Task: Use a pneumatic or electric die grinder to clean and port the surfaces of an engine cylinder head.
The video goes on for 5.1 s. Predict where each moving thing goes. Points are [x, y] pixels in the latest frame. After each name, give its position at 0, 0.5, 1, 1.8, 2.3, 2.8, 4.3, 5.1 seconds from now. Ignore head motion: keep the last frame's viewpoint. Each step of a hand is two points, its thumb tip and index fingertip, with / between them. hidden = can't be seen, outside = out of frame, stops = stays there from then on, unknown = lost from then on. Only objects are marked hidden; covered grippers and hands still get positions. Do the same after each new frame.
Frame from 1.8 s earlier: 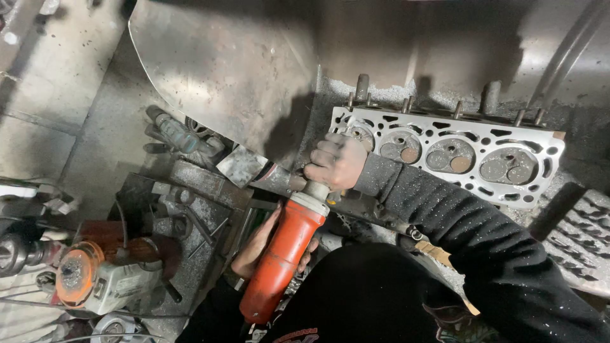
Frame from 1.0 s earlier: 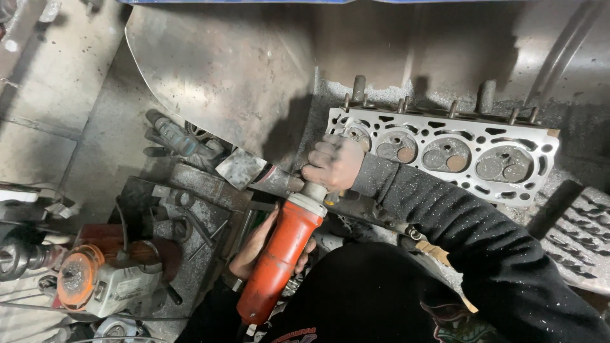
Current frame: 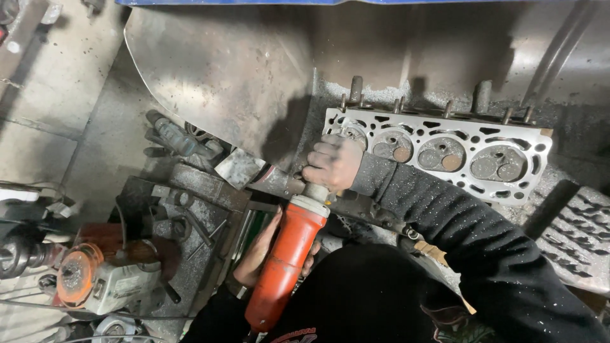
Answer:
orange die grinder: [295, 237] [293, 237] [293, 237] [294, 250] [297, 250] stops
left hand: [279, 208]/[317, 229] [276, 207]/[316, 231] [278, 208]/[317, 228] [278, 218]/[315, 244] [284, 220]/[321, 243] [282, 222]/[319, 243] [279, 222]/[317, 239] [284, 225]/[323, 246]
right hand: [311, 178]/[315, 170] [307, 178]/[318, 172] [312, 179]/[319, 173] [311, 182]/[319, 181] [312, 181]/[321, 182] [310, 181]/[322, 183] [313, 188]/[314, 183] [319, 191]/[321, 187]

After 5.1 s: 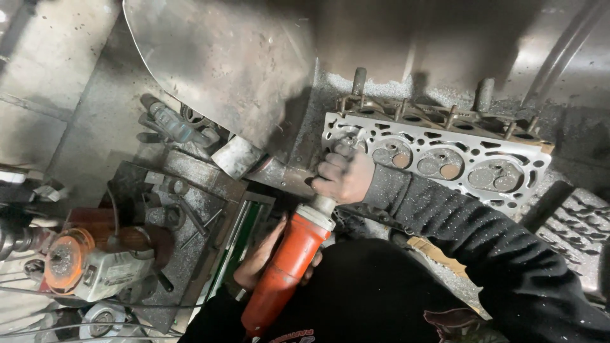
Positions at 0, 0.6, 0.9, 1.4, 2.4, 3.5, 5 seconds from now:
orange die grinder: [296, 248] [306, 254] [307, 259] [308, 258] [304, 257] [312, 259] [313, 249]
left hand: [283, 218]/[322, 240] [289, 220]/[333, 243] [288, 228]/[330, 246] [290, 226]/[331, 245] [285, 226]/[326, 242] [294, 229]/[333, 247] [301, 210]/[332, 243]
right hand: [321, 185]/[323, 181] [321, 187]/[326, 184] [318, 189]/[326, 188] [325, 190]/[326, 185] [319, 188]/[324, 186] [327, 197]/[331, 189] [319, 197]/[327, 185]

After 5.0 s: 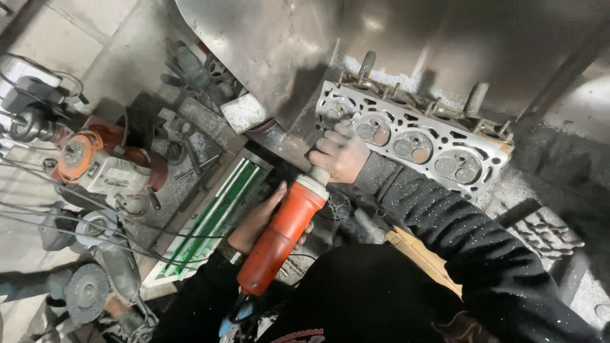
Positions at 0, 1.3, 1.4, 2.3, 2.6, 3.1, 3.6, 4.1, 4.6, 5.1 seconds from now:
orange die grinder: [293, 215] [308, 229] [308, 230] [311, 231] [311, 230] [316, 228] stops
left hand: [289, 177]/[312, 216] [292, 197]/[320, 231] [294, 198]/[318, 230] [311, 199]/[327, 208] [294, 200]/[323, 225] [313, 197]/[327, 212] [305, 191]/[330, 222] stops
right hand: [308, 166]/[318, 158] [319, 175]/[328, 167] [320, 176]/[329, 168] [318, 174]/[327, 168] [319, 175]/[325, 168] [335, 173]/[343, 165] [336, 162]/[351, 164] [338, 162]/[351, 163] [339, 168]/[351, 164] [339, 168]/[351, 166]

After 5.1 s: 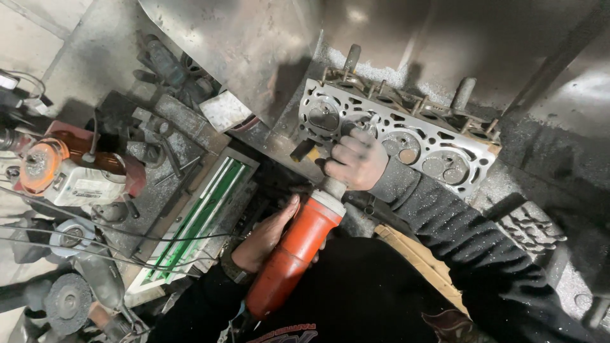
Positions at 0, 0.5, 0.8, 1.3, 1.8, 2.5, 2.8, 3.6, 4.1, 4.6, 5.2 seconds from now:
orange die grinder: [307, 232] [309, 231] [311, 232] [313, 234] [316, 232] [302, 228] [298, 222] [318, 234] [312, 232] [301, 219] [298, 214]
left hand: [293, 199]/[320, 228] [307, 200]/[324, 213] [305, 204]/[324, 221] [306, 208]/[324, 211] [303, 207]/[323, 218] [296, 198]/[310, 217] [286, 196]/[309, 217] [297, 206]/[329, 231] [292, 205]/[320, 228] [300, 195]/[318, 214] [288, 196]/[304, 193]
right hand: [325, 172]/[338, 168] [323, 172]/[335, 169] [317, 169]/[330, 167] [312, 177]/[324, 168] [314, 180]/[323, 168] [306, 166]/[323, 165] [310, 164]/[327, 164] [311, 179]/[326, 170] [315, 177]/[323, 169] [315, 163]/[327, 161] [321, 155]/[334, 156]

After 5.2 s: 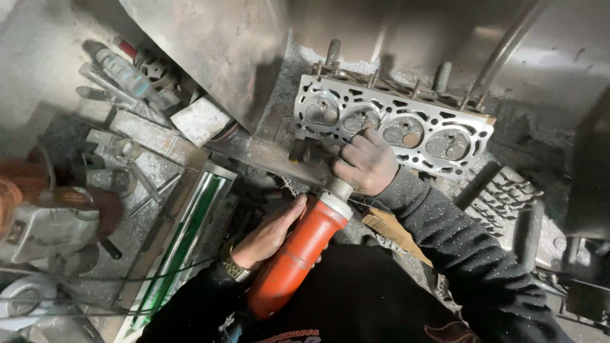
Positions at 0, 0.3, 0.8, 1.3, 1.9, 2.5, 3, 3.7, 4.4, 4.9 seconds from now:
orange die grinder: [312, 232] [321, 227] [336, 235] [348, 241] [357, 253] [366, 253] [359, 244] [376, 242] [381, 248] [380, 247]
left hand: [295, 212]/[309, 204] [309, 199]/[329, 214] [315, 206]/[336, 222] [326, 210]/[354, 240] [346, 221]/[360, 226] [340, 221]/[369, 242] [345, 213]/[357, 238] [358, 209]/[377, 235] [363, 215]/[385, 242] [363, 213]/[385, 244]
right hand: [333, 167]/[343, 164] [347, 165]/[354, 161] [359, 174]/[364, 168] [362, 181]/[367, 174] [365, 193]/[369, 184] [363, 198]/[369, 188] [367, 185]/[373, 180] [407, 190]/[409, 178] [409, 196]/[409, 181] [410, 198]/[406, 181]

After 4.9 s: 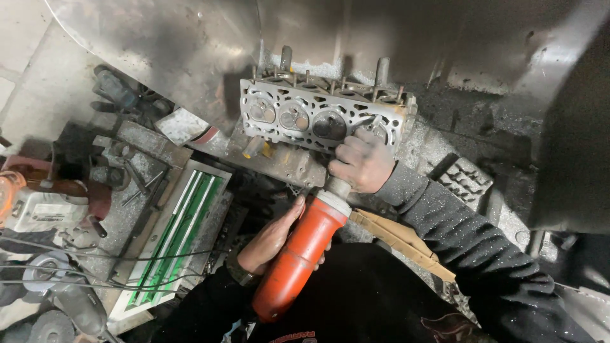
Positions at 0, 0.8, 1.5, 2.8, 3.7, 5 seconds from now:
orange die grinder: [313, 231] [312, 231] [312, 231] [334, 251] [328, 252] [417, 267]
left hand: [297, 199]/[325, 230] [304, 193]/[321, 228] [305, 198]/[320, 231] [319, 219]/[339, 243] [311, 228]/[317, 223] [436, 204]/[428, 197]
right hand: [333, 180]/[337, 166] [331, 179]/[337, 167] [331, 178]/[339, 168] [333, 192]/[345, 183] [335, 206]/[330, 178] [408, 260]/[442, 218]

